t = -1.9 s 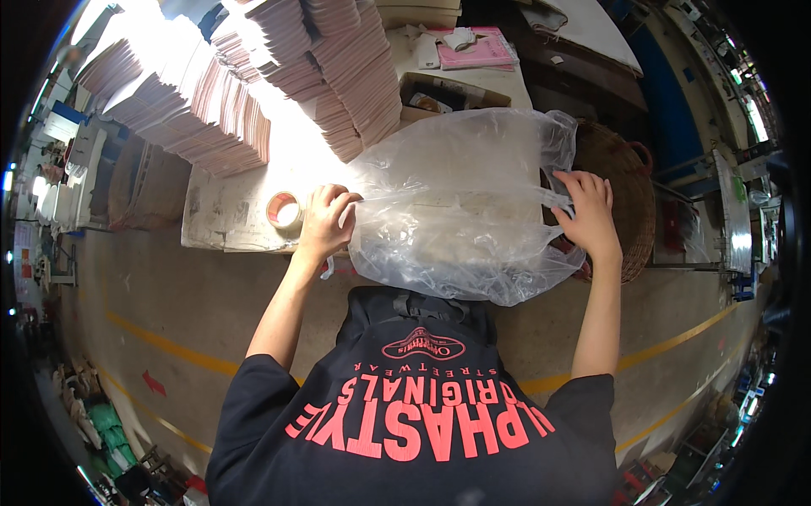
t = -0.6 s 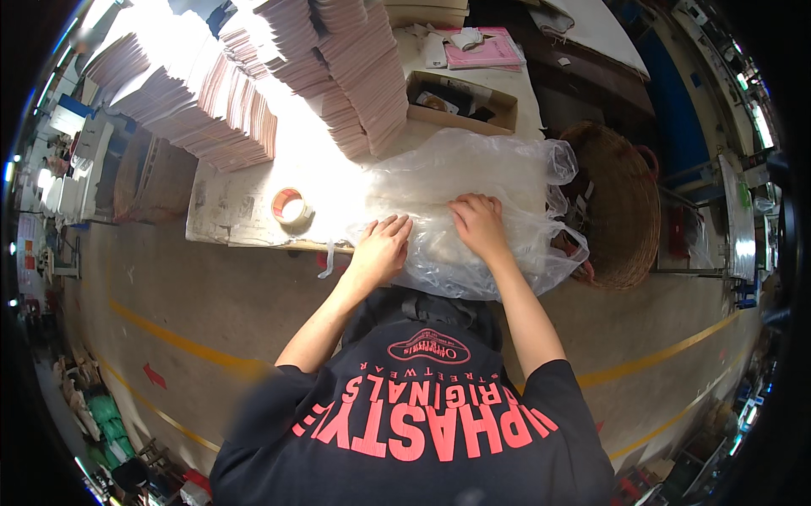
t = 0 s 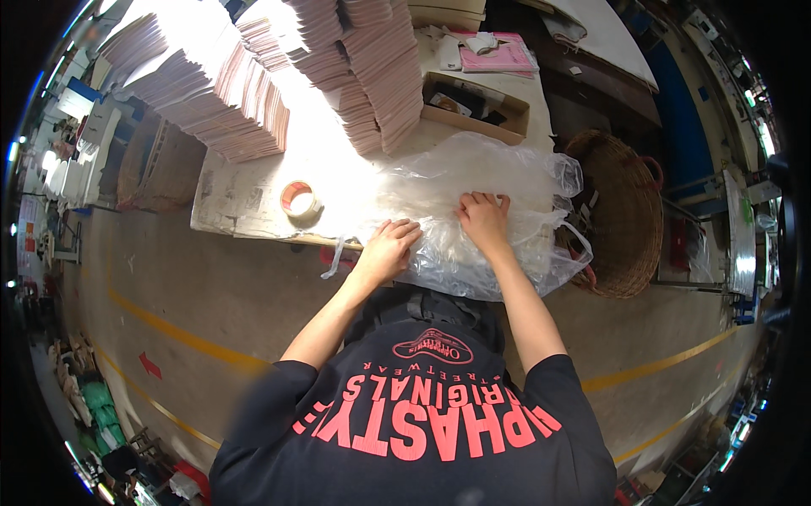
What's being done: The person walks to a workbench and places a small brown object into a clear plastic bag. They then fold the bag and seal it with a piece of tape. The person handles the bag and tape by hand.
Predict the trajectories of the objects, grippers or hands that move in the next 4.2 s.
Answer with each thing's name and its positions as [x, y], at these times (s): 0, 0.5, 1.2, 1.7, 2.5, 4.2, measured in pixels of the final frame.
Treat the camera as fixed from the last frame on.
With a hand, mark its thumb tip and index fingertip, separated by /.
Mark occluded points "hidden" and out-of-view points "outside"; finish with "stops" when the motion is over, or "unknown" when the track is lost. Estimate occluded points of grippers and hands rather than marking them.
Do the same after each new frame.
roll of clear tape: [300, 202] [300, 202] [300, 202] [300, 203] [392, 242] [414, 279]
left hand: [402, 250]/[420, 231] [397, 245]/[411, 224] [390, 224]/[398, 208] [303, 219]/[298, 209] [388, 262]/[381, 243] [418, 283]/[407, 263]
right hand: [458, 212]/[464, 206] [470, 214]/[471, 213] [481, 219]/[471, 216] [486, 226]/[478, 212] [404, 241]/[415, 238] [513, 230]/[521, 230]

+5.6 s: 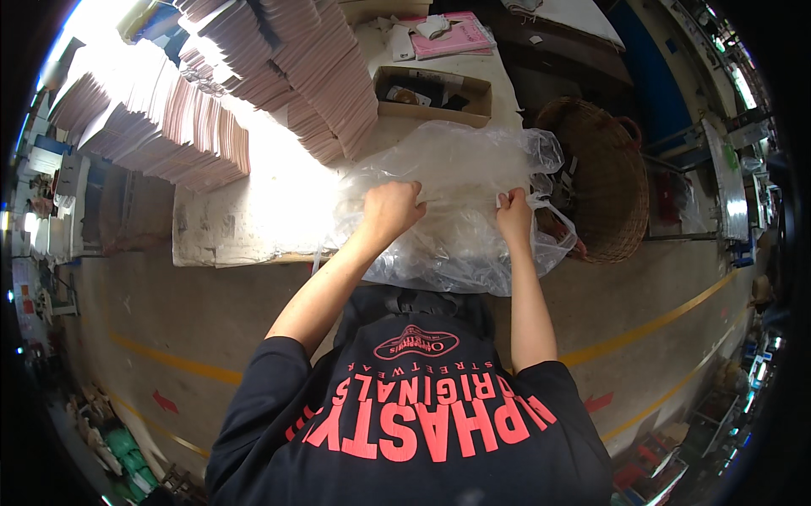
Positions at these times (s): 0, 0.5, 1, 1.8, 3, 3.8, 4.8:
roll of clear tape: [403, 206] [407, 209] [413, 211] [400, 210] [383, 212] [367, 220] [329, 221]
left hand: [422, 206]/[410, 197] [424, 201]/[415, 193] [428, 199]/[421, 198] [411, 198]/[397, 197] [390, 212]/[380, 195] [377, 213]/[366, 208] [344, 219]/[338, 201]
right hand: [500, 195]/[507, 196] [495, 194]/[508, 193] [450, 217]/[452, 190] [427, 225]/[431, 195] [406, 229]/[404, 200] [427, 224]/[429, 201] [390, 232]/[386, 203]

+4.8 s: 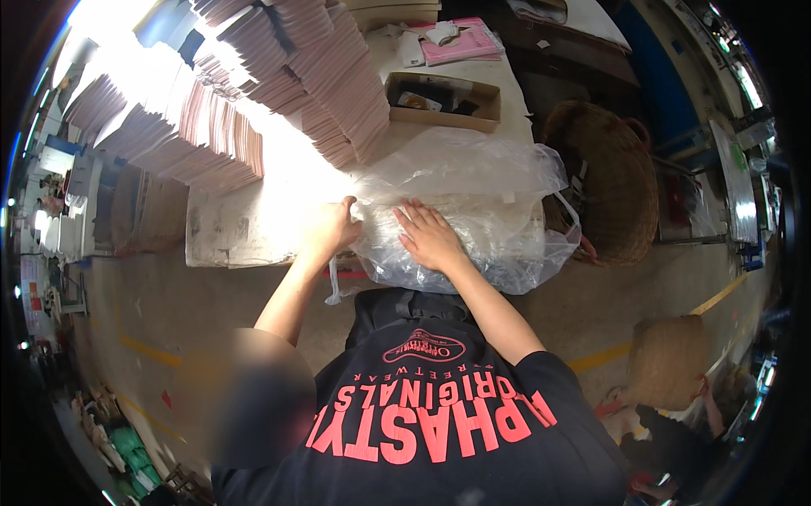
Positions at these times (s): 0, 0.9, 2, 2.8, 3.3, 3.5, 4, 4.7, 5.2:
clear plastic bag: [461, 210] [477, 211] [477, 213] [477, 206] [472, 210] [474, 211] stops
roll of clear tape: [342, 224] [379, 232] [347, 238] [340, 234] [339, 236] [340, 236] [342, 235] [349, 252] [352, 263]
thin yellow craft knife: hidden hidden hidden hidden hidden hidden hidden [461, 274] [435, 212]
left hand: [357, 222]/[350, 205] [384, 241]/[378, 221] [353, 227]/[347, 218] [347, 229]/[341, 226] [349, 227]/[343, 227] [349, 228]/[342, 227] [348, 227]/[342, 228] [357, 243]/[351, 243] [361, 254]/[352, 251]
right hand: [401, 235]/[398, 207] [392, 232]/[392, 208] [381, 252]/[374, 221] [383, 253]/[370, 227] [497, 311]/[498, 325] [484, 307]/[478, 307] [500, 319]/[499, 317] [442, 224]/[435, 231] [417, 218]/[418, 210]

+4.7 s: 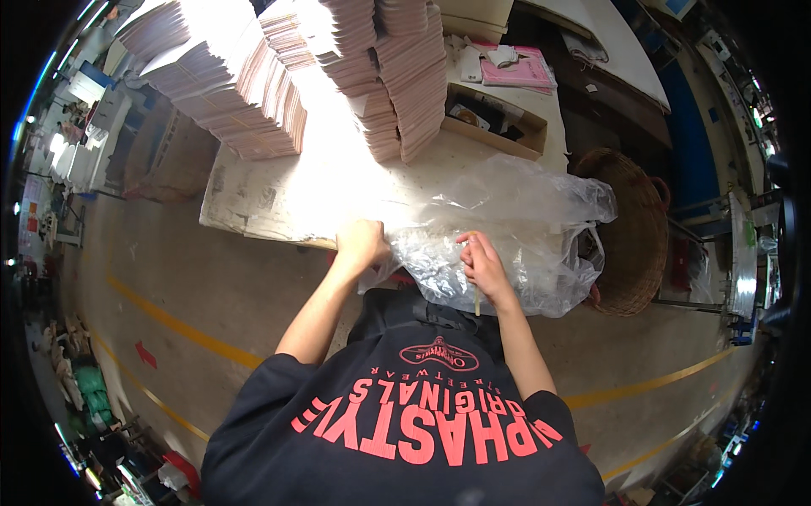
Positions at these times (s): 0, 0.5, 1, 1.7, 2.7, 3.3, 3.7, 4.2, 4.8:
clear plastic bag: [504, 235] [505, 231] [504, 228] [501, 234] [513, 234] [528, 236] [513, 236] stops
roll of clear tape: [370, 247] [371, 258] [370, 261] [373, 295] [392, 286] [417, 288] [405, 292] [390, 281] [382, 291]
thin yellow craft knife: [476, 291] [461, 226] [471, 235] [474, 242] [480, 245] [449, 271] [499, 261] [442, 251] [436, 255]
left hand: [380, 239]/[373, 239] [383, 251]/[373, 246] [387, 265]/[368, 261] [385, 267]/[383, 266] [396, 267]/[398, 266] [409, 265]/[409, 285] [388, 260]/[397, 280] [389, 264]/[382, 261] [395, 275]/[392, 275]
right hand: [470, 239]/[461, 245] [444, 228]/[447, 220] [446, 231]/[445, 221] [488, 345]/[491, 341] [453, 251]/[456, 243] [447, 271]/[451, 261] [493, 238]/[484, 225] [431, 230]/[417, 247] [411, 242]/[409, 259]

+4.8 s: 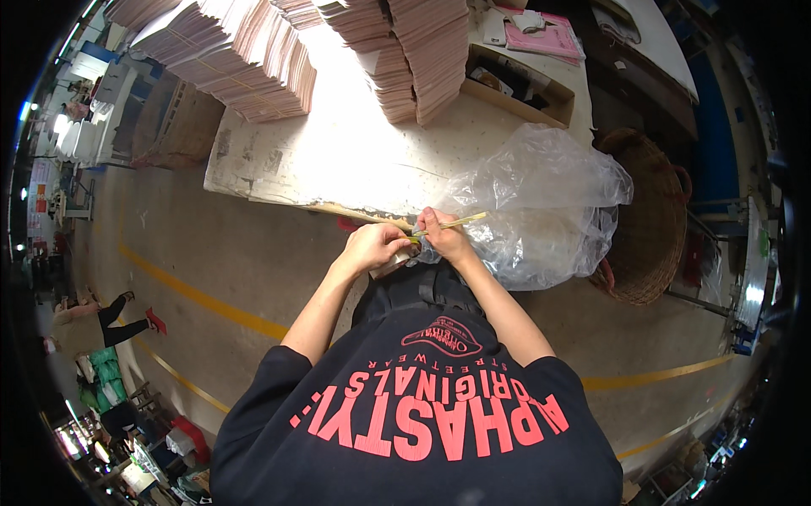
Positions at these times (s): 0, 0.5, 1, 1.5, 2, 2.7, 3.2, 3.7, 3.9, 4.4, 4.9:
clear plastic bag: [532, 210] [534, 209] [534, 209] [527, 209] [535, 200] [535, 200] [535, 200] [535, 200] [529, 202] [541, 204] [515, 201]
roll of clear tape: [392, 259] [393, 262] [389, 264] [378, 264] [356, 257] [404, 265] [403, 272] [364, 263] [382, 275] [396, 264] [343, 263]
thin yellow craft knife: [450, 224] [433, 234] [438, 223] [414, 240] [459, 200] [508, 245] [480, 262] [472, 235] [417, 251] [421, 195] [389, 159]
left hand: [406, 243]/[402, 243] [407, 244]/[404, 244] [404, 241]/[399, 240] [392, 238]/[389, 238] [351, 229]/[357, 229] [398, 239]/[413, 234] [413, 250]/[422, 240] [389, 237]/[387, 238] [416, 239]/[408, 245] [410, 222]/[406, 239] [379, 223]/[383, 233]
right hand: [424, 209]/[421, 227] [409, 221]/[410, 229] [419, 211]/[416, 227] [403, 232]/[409, 240] [443, 179]/[429, 198] [479, 209]/[453, 232] [428, 227]/[420, 228] [474, 233]/[465, 231] [439, 238]/[437, 228] [430, 218]/[432, 196] [570, 218]/[570, 211]

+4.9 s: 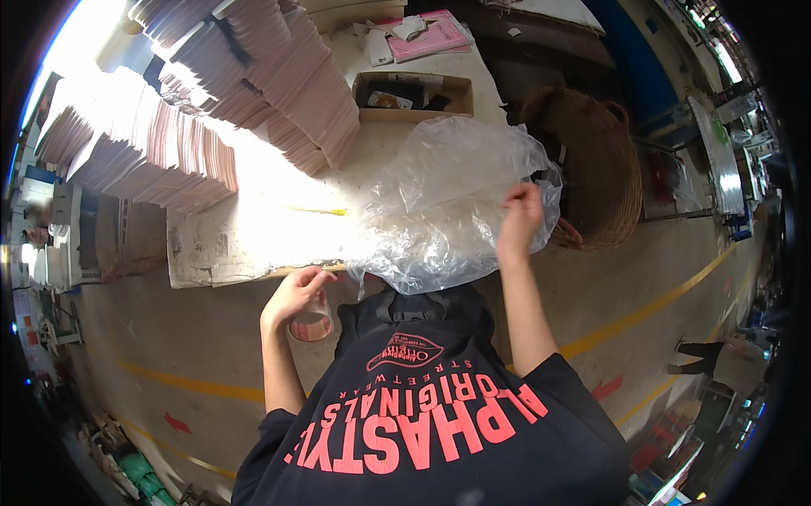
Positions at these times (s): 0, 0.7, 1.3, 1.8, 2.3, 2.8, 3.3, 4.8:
clear plastic bag: [446, 205] [434, 222] [432, 217] [430, 214] [425, 214] [422, 214] [423, 214] [451, 221]
roll of clear tape: [310, 318] [403, 248] [433, 240] [440, 259] [439, 260] [444, 261] [444, 264] [431, 266]
small white paper tab: hidden [476, 209] [476, 207] [458, 221] [455, 224] [460, 224] [460, 224] hidden
left hand: [329, 271]/[337, 279] [406, 210]/[389, 176] [456, 204]/[453, 191] [458, 208]/[455, 220] [452, 213]/[449, 220] [453, 218]/[451, 223] [456, 221]/[452, 225] [442, 213]/[437, 228]
right hand: [505, 200]/[502, 193] [483, 214]/[488, 202] [474, 212]/[479, 208] [463, 231]/[466, 223] [460, 231]/[465, 226] [466, 223]/[469, 226] [467, 219]/[469, 222] [456, 214]/[460, 213]

